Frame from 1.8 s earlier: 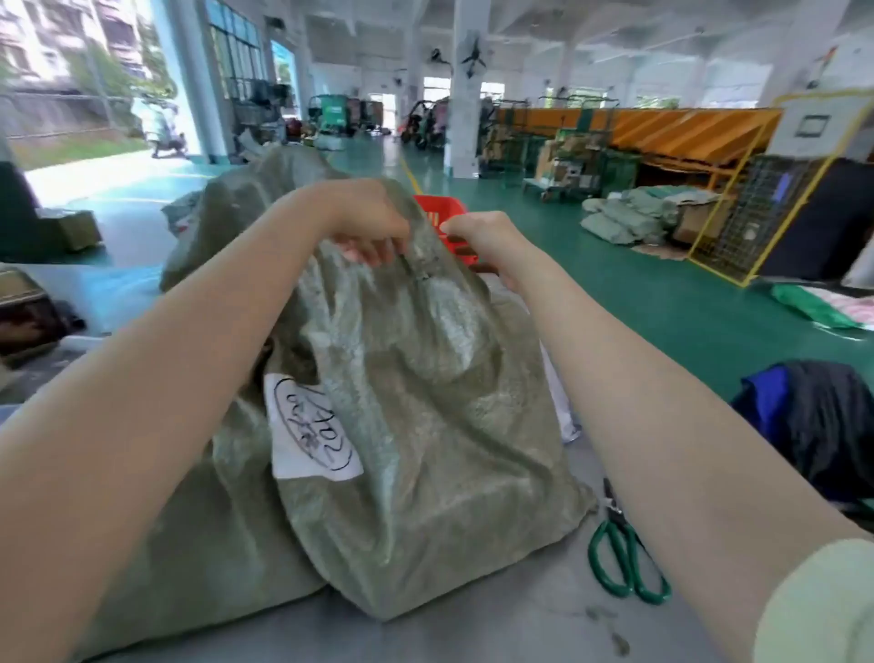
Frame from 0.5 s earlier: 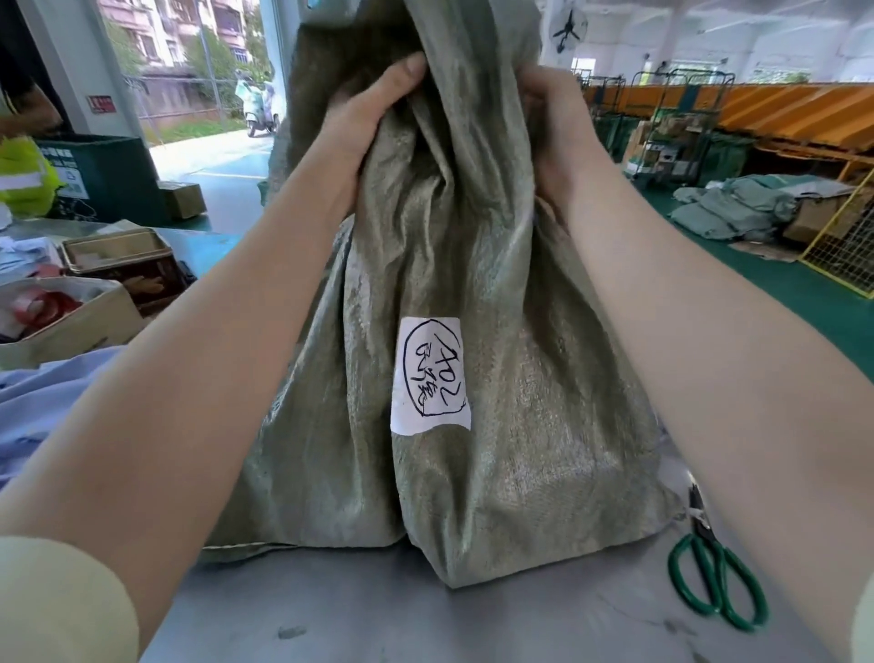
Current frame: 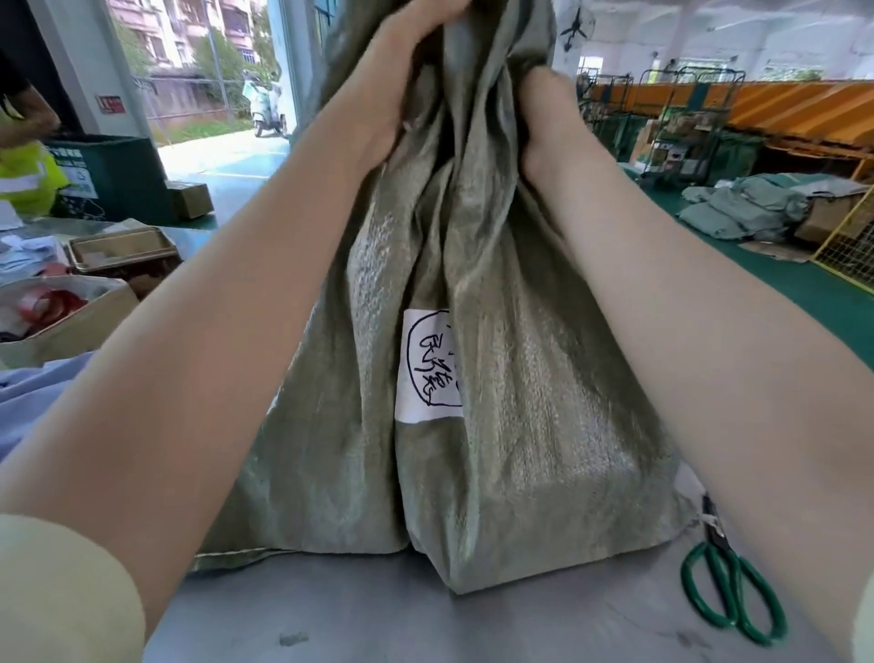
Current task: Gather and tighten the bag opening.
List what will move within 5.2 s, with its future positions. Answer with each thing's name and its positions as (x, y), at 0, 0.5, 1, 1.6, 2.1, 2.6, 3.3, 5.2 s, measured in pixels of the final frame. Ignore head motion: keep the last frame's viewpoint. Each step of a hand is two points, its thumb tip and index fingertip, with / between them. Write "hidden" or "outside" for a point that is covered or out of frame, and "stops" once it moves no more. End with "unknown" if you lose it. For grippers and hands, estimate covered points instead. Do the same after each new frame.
gray-green woven sack: (448, 315) (453, 287) (459, 259) (466, 252) (465, 247) (446, 282) (470, 276) (463, 295)

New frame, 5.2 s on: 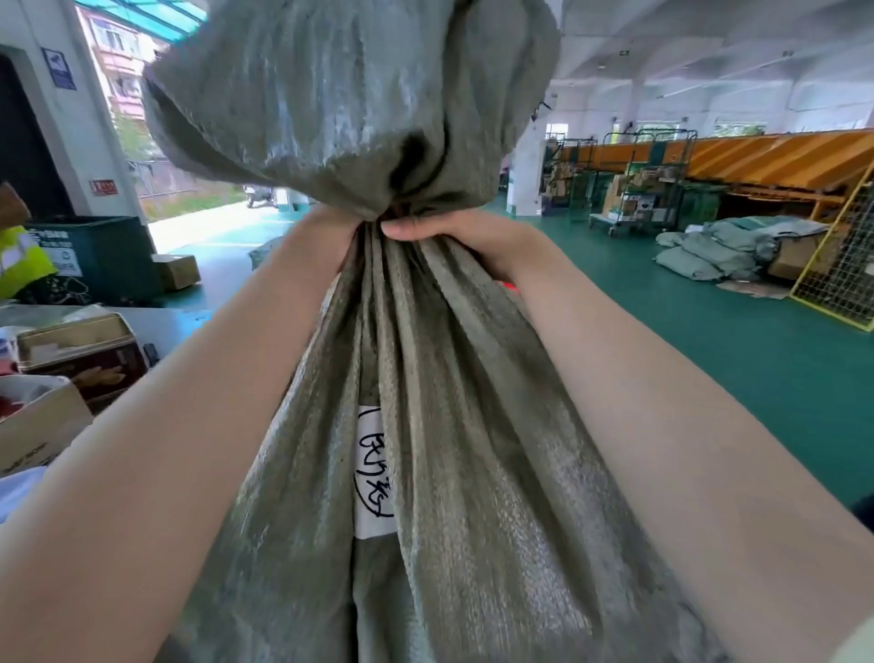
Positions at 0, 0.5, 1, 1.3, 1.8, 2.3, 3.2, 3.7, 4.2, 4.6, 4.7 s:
gray-green woven sack: (410, 410) (411, 410) (413, 410) (432, 427) (437, 453) (421, 437) (386, 458) (363, 461) (368, 463) (354, 455) (357, 456)

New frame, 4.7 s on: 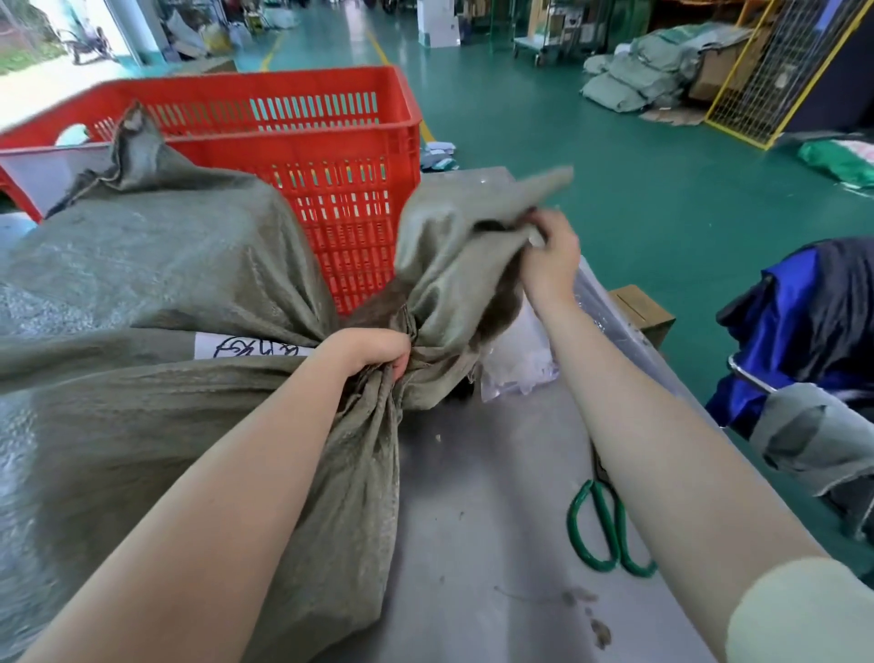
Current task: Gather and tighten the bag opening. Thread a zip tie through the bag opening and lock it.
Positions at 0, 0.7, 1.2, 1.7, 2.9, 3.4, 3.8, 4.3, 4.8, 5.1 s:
gray-green woven sack: (205, 362) (205, 367) (206, 360) (206, 370) (330, 385) stops
black zip tie: hidden hidden hidden hidden hidden hidden hidden (618, 442) (553, 443) (512, 463)
left hand: (383, 377)/(394, 382) (391, 386)/(401, 385) (388, 388)/(398, 396) (396, 407)/(406, 405) (611, 428)/(601, 431) (609, 393)/(595, 402) (621, 401)/(593, 393) (625, 446)/(624, 451) (564, 441)/(565, 452) (515, 461)/(524, 468)
right hand: (521, 241)/(507, 224) (512, 265)/(508, 259) (538, 277)/(553, 264) (509, 221)/(521, 190) (649, 420)/(633, 422) (632, 403)/(623, 405) (628, 403)/(627, 405) (614, 407)/(621, 423) (523, 483)/(522, 474) (529, 448)/(527, 451)

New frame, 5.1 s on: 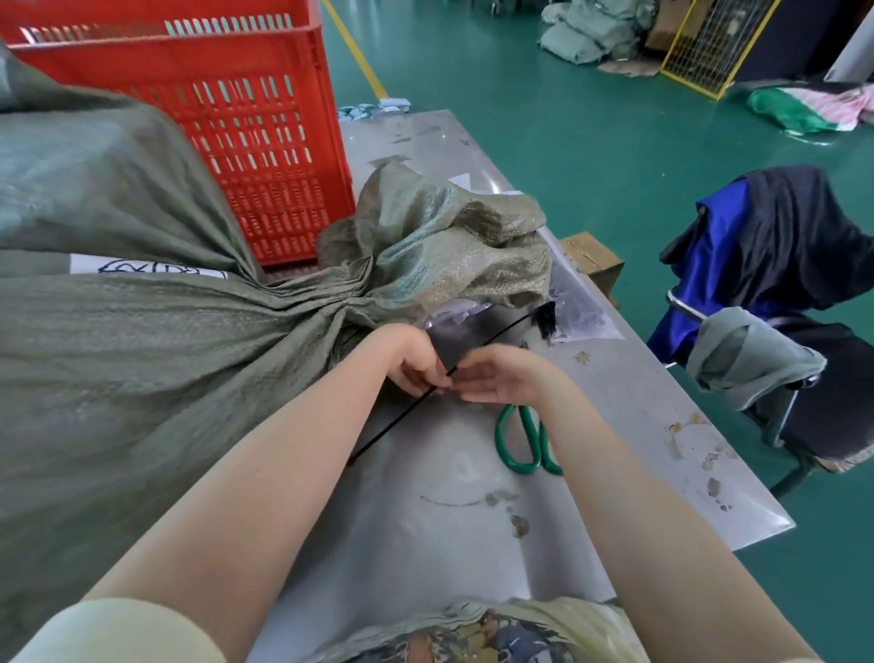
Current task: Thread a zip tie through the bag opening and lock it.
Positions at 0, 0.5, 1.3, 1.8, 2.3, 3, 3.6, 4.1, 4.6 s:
gray-green woven sack: (164, 314) (117, 317) (101, 308) (63, 331) (56, 334) (76, 329) (79, 325) (120, 334) (120, 334)
black zip tie: (440, 383) (435, 422) (422, 445) (377, 400) (380, 386) (334, 286) (354, 280) (363, 313) (380, 347)
left hand: (444, 381)/(453, 388) (389, 352)/(368, 349) (334, 301)/(320, 293) (361, 315)/(338, 295) (331, 284)/(331, 287) (328, 289)/(319, 288) (323, 264)/(341, 251) (347, 260)/(360, 265) (376, 294)/(372, 315)
right hand: (456, 367)/(452, 368) (447, 359)/(430, 360) (383, 382)/(381, 392) (354, 331)/(347, 330) (352, 347)/(347, 340) (344, 306)/(310, 298) (347, 285)/(342, 280) (351, 289)/(347, 307) (374, 315)/(372, 327)

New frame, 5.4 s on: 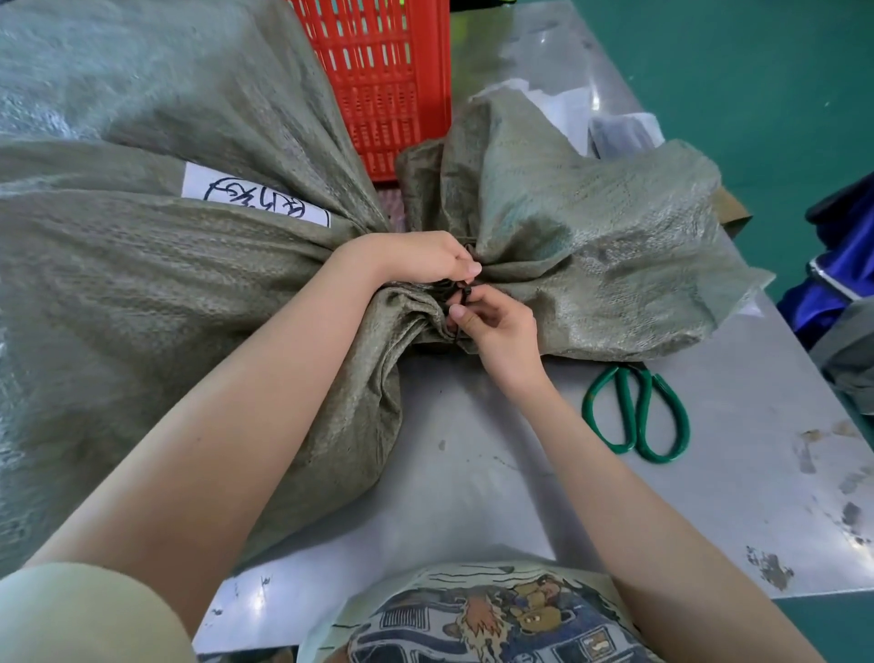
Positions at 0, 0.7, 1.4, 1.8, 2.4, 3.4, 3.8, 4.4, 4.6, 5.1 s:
black zip tie: (457, 312) (459, 311) (457, 312) (454, 312) (447, 321) (440, 310) (443, 306) (439, 311) (435, 316) (442, 339)
left hand: (477, 268)/(463, 293) (479, 278)/(459, 302) (481, 289)/(464, 300) (467, 291)/(469, 295) (471, 307)/(480, 296) (446, 299)/(452, 292) (445, 293)/(451, 288) (433, 288)/(441, 285) stops
right hand: (451, 309)/(454, 305) (449, 316)/(449, 312) (448, 314)/(444, 328) (446, 312)/(440, 328) (476, 308)/(469, 313) (462, 304)/(469, 321) (453, 306)/(469, 318) (459, 314)/(469, 335) (446, 297)/(441, 321) (448, 296)/(444, 325)

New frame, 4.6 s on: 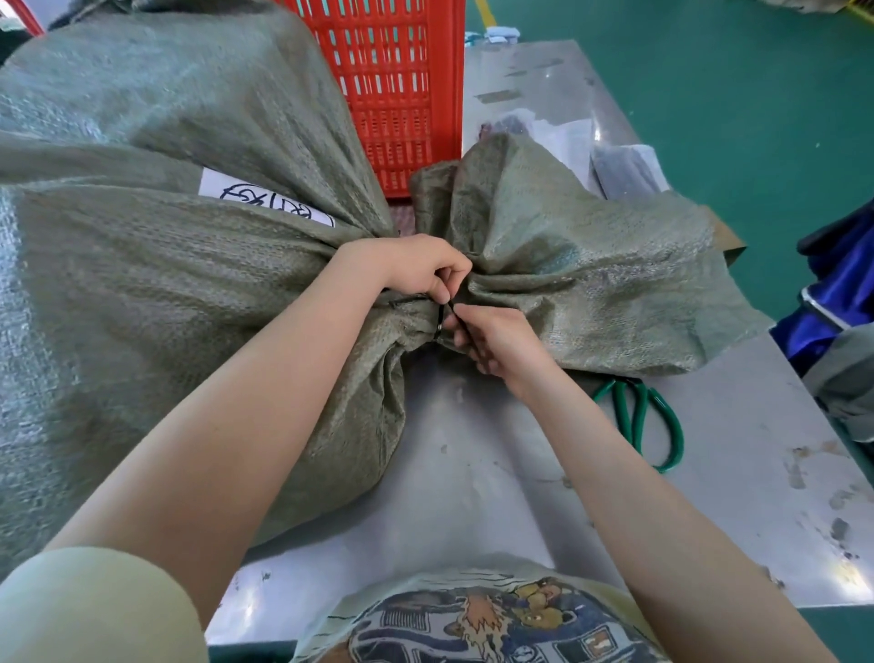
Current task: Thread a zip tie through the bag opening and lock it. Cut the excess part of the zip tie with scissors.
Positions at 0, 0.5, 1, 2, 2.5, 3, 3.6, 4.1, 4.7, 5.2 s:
black zip tie: (451, 309) (456, 330) (444, 317) (458, 344) (554, 424) (554, 424) (554, 424) (472, 324) (413, 227) (405, 227)
green-handled scissors: (634, 402) (634, 402) (634, 402) (634, 402) (634, 402) (644, 463) (627, 445) (545, 368) (515, 320) (508, 321)
left hand: (439, 299)/(448, 297) (437, 300)/(447, 297) (430, 288)/(433, 286) (426, 294)/(432, 293) (586, 317)/(603, 334) (594, 382)/(622, 360) (521, 281)/(538, 287) (459, 281)/(452, 268) (465, 238)/(448, 242) (468, 232)/(458, 236)
right hand: (453, 306)/(448, 327) (455, 304)/(451, 331) (435, 297)/(439, 316) (442, 317)/(445, 346) (579, 382)/(569, 403) (634, 496)/(662, 509) (613, 455)/(634, 460) (533, 382)/(564, 361) (502, 331)/(535, 311) (481, 334)/(522, 330)

